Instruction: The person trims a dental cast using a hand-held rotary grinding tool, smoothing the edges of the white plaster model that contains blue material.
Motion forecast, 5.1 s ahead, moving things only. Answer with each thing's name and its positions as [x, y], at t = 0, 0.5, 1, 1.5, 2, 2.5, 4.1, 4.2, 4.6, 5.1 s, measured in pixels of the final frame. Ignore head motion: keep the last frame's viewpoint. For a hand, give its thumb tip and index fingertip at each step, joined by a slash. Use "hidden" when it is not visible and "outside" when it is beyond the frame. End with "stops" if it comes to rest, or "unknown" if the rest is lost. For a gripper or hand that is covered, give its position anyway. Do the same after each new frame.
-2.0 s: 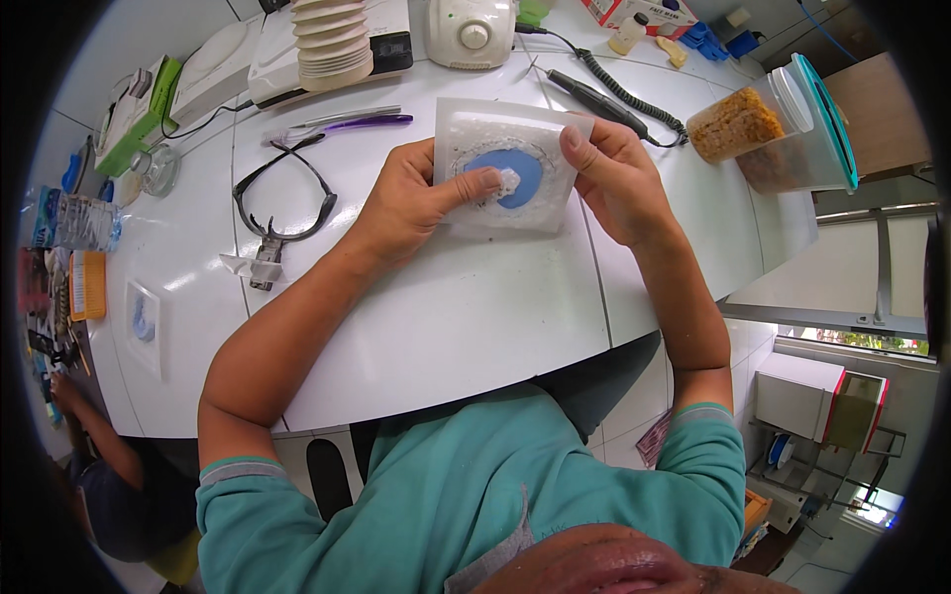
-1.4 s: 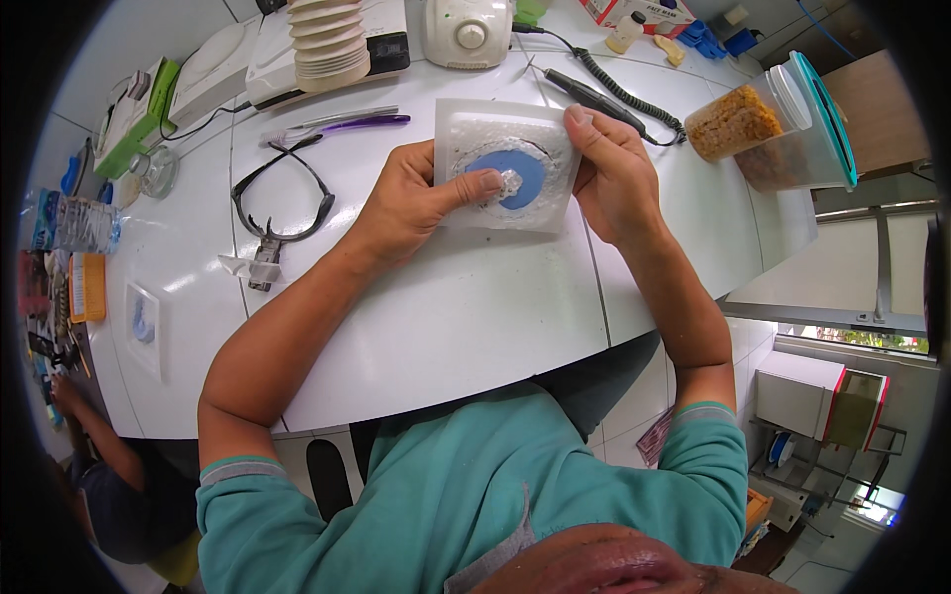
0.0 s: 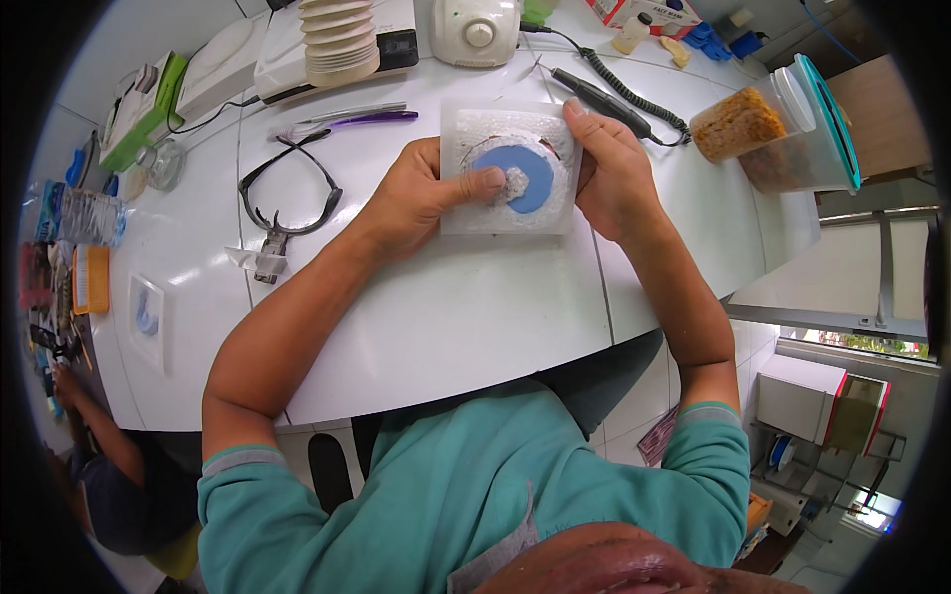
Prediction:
white dental cast with blue material in a square plastic sheet: [510, 171] [501, 140] [511, 145] [519, 154] [520, 154] [523, 172] [514, 181] [516, 179] [527, 128] [521, 130]
left hand: [501, 178]/[512, 163] [479, 141]/[495, 132] [476, 139]/[503, 133] [485, 144]/[508, 139] [487, 151]/[508, 144] [495, 177]/[498, 159] [488, 147]/[492, 152] [486, 147]/[490, 150] [500, 167]/[504, 134] [486, 149]/[505, 138]
right hand: [577, 98]/[536, 116] [521, 164]/[547, 103] [519, 178]/[545, 109] [520, 161]/[544, 130] [514, 166]/[548, 150] [509, 198]/[537, 164] [515, 179]/[531, 155] [520, 173]/[532, 154] [561, 111]/[554, 123] [566, 117]/[566, 121]

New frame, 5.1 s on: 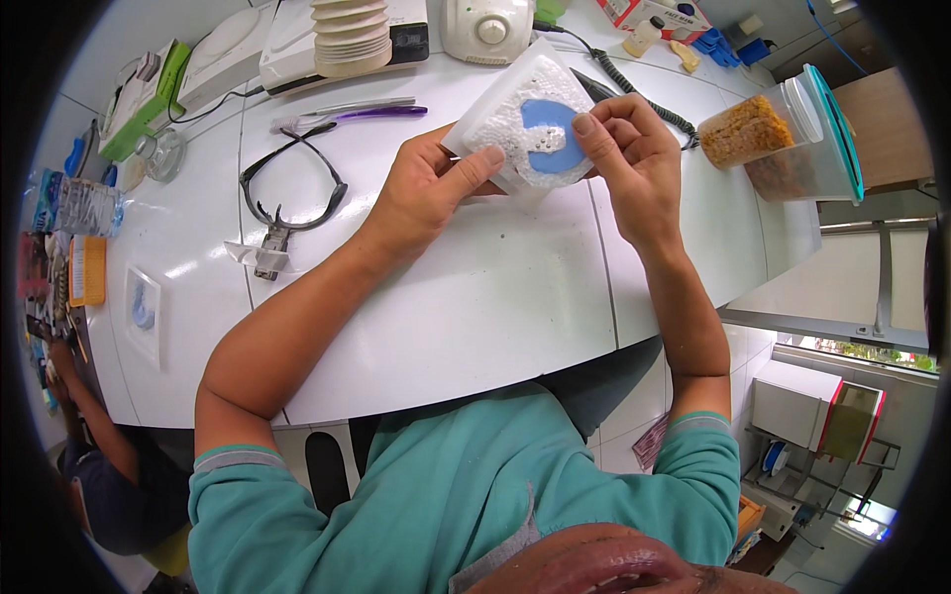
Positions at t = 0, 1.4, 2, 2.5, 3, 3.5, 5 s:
white dental cast with blue material in a square plastic sheet: [532, 129] [543, 188] [527, 190] [483, 134] [480, 140] [480, 139] [489, 143]
black rotary grinding handpiece with disc: [602, 94] [602, 94] [611, 104] [637, 104] [617, 175] [602, 173] [599, 174]
left hand: [497, 147]/[515, 136] [514, 183]/[499, 114] [526, 192]/[506, 146] [492, 145]/[444, 100] [429, 106]/[436, 92] [456, 115]/[437, 80] [474, 136]/[440, 85]
right hand: [579, 117]/[578, 122] [588, 167]/[579, 85] [592, 91]/[600, 64] [630, 120]/[641, 97] [590, 180]/[606, 148] [581, 183]/[596, 153] [577, 182]/[594, 159]

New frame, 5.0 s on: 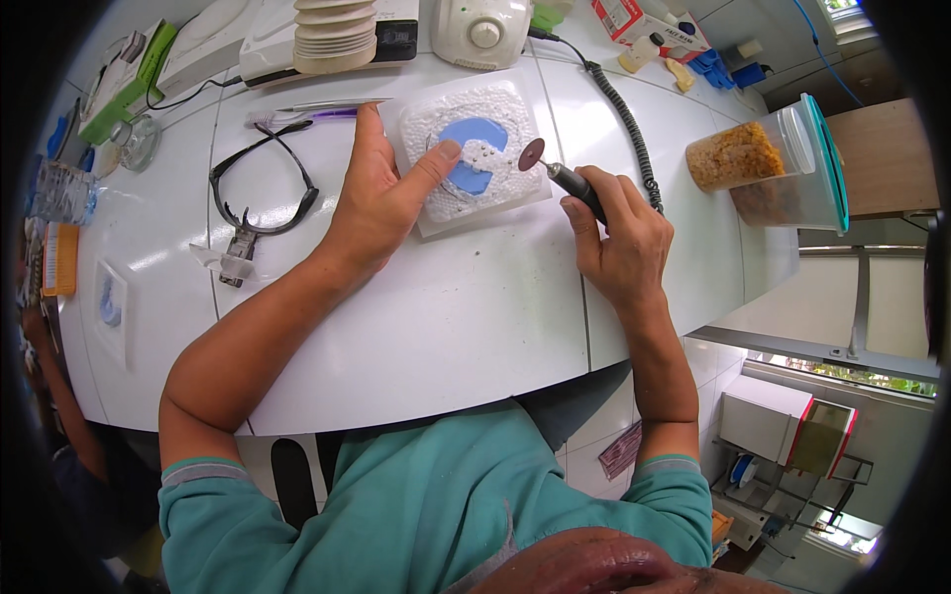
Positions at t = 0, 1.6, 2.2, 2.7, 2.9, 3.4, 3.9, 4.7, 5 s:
left hand: [457, 146]/[426, 87] [457, 147]/[426, 90] [459, 142]/[431, 98] [458, 141]/[430, 101] [456, 139]/[426, 100] [457, 137]/[429, 90] [457, 139]/[427, 97] [451, 129]/[425, 103] [462, 137]/[448, 116]

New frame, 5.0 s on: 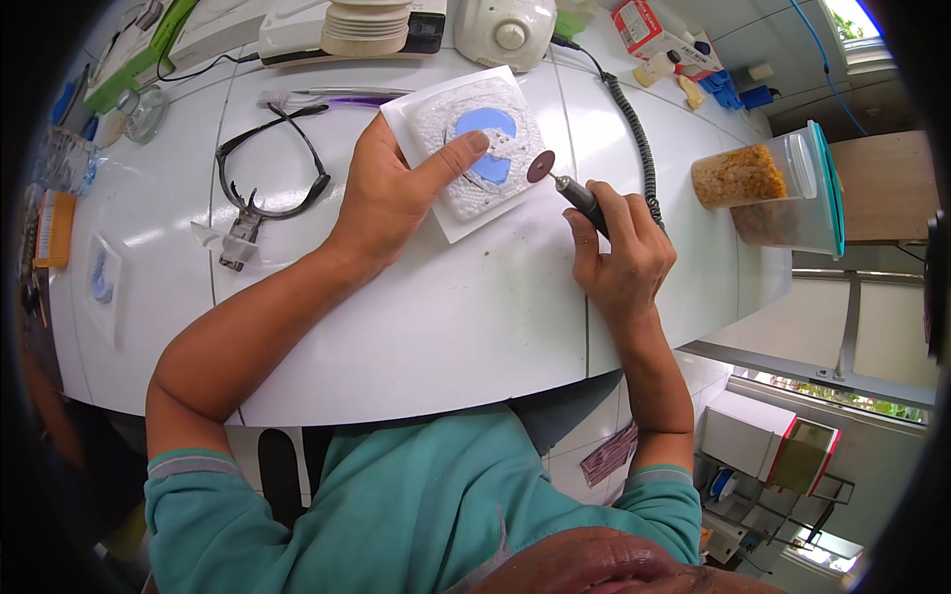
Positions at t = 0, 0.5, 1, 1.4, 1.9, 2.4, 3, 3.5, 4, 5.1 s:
white dental cast with blue material in a square plastic sheet: [473, 150] [473, 150] [474, 151] [476, 152] [489, 151] [490, 163] [495, 164] [491, 161] [491, 162] [500, 170]
black rotary grinding handpiece with disc: [590, 206] [586, 206] [586, 205] [595, 207] [637, 172] [624, 170] [620, 166] [630, 131] [637, 126] [651, 152]
right hand: [566, 210]/[592, 185] [562, 210]/[587, 187] [561, 209]/[587, 186] [570, 206]/[598, 183] [637, 182]/[645, 161] [627, 192]/[633, 156] [627, 197]/[635, 148] [634, 169]/[648, 122] [633, 139]/[643, 126] [539, 180]/[524, 107]

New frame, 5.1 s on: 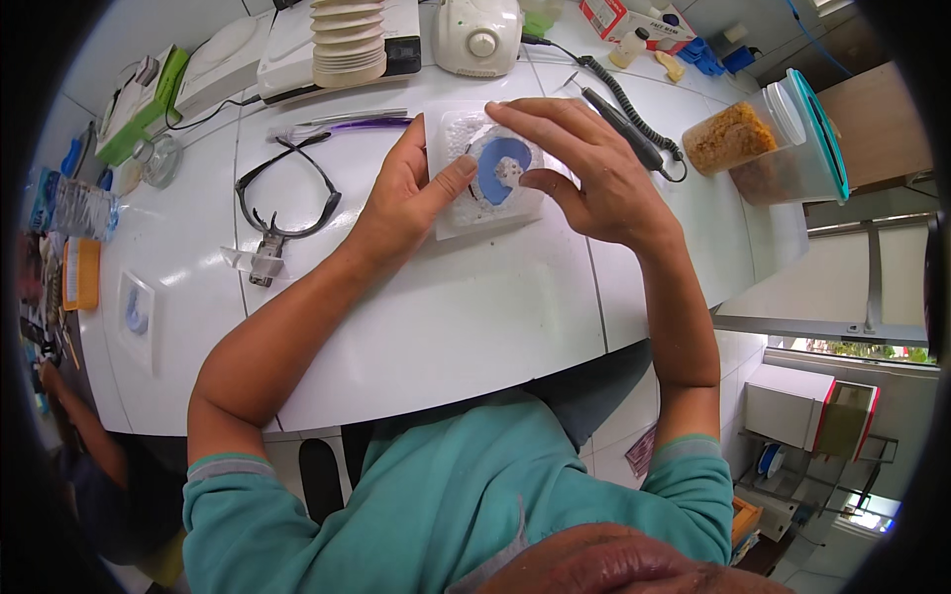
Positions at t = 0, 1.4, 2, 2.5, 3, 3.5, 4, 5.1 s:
white dental cast with blue material in a square plastic sheet: [492, 168] [499, 178] [498, 164] [495, 140] [505, 168] [502, 166] stops
left hand: [473, 155]/[475, 116] [475, 148]/[457, 160] [479, 148]/[473, 121] [450, 139]/[437, 103] [500, 207]/[487, 122] [507, 217]/[488, 146] [497, 191]/[471, 173] [482, 179]/[475, 167]
right hand: [530, 171]/[501, 107] [520, 179]/[508, 148] [566, 126]/[564, 100] [559, 149]/[537, 136] [557, 152]/[531, 143] [564, 145]/[533, 137] [546, 150]/[524, 157] [546, 145]/[528, 142]

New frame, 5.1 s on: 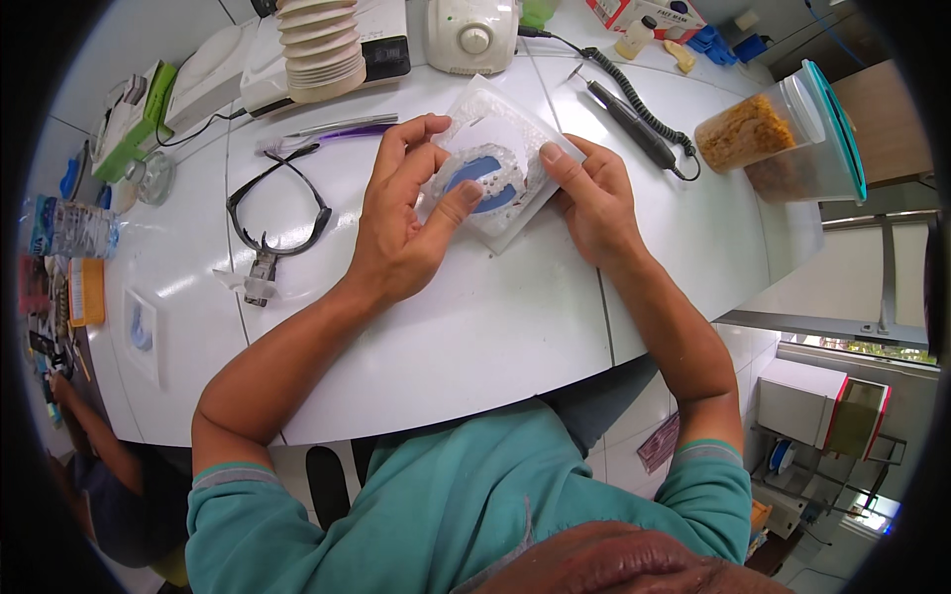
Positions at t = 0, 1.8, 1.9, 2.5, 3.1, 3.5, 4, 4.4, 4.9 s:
black rotary grinding handpiece with disc: [633, 126] [601, 216] [599, 216] [592, 216] [627, 211] [597, 227] [582, 224] stops
left hand: [475, 187]/[470, 173] [481, 168]/[473, 156] [481, 169]/[473, 156] [483, 168]/[470, 152] [475, 171]/[461, 158] [480, 183]/[450, 172] [475, 181]/[450, 173] [477, 176]/[457, 167] [475, 174]/[462, 166]
right hand: [546, 146]/[528, 141] [612, 227]/[598, 191] [612, 227]/[598, 191] [608, 226]/[594, 189] [627, 225]/[625, 184] [607, 246]/[601, 204] [597, 246]/[589, 203] stops

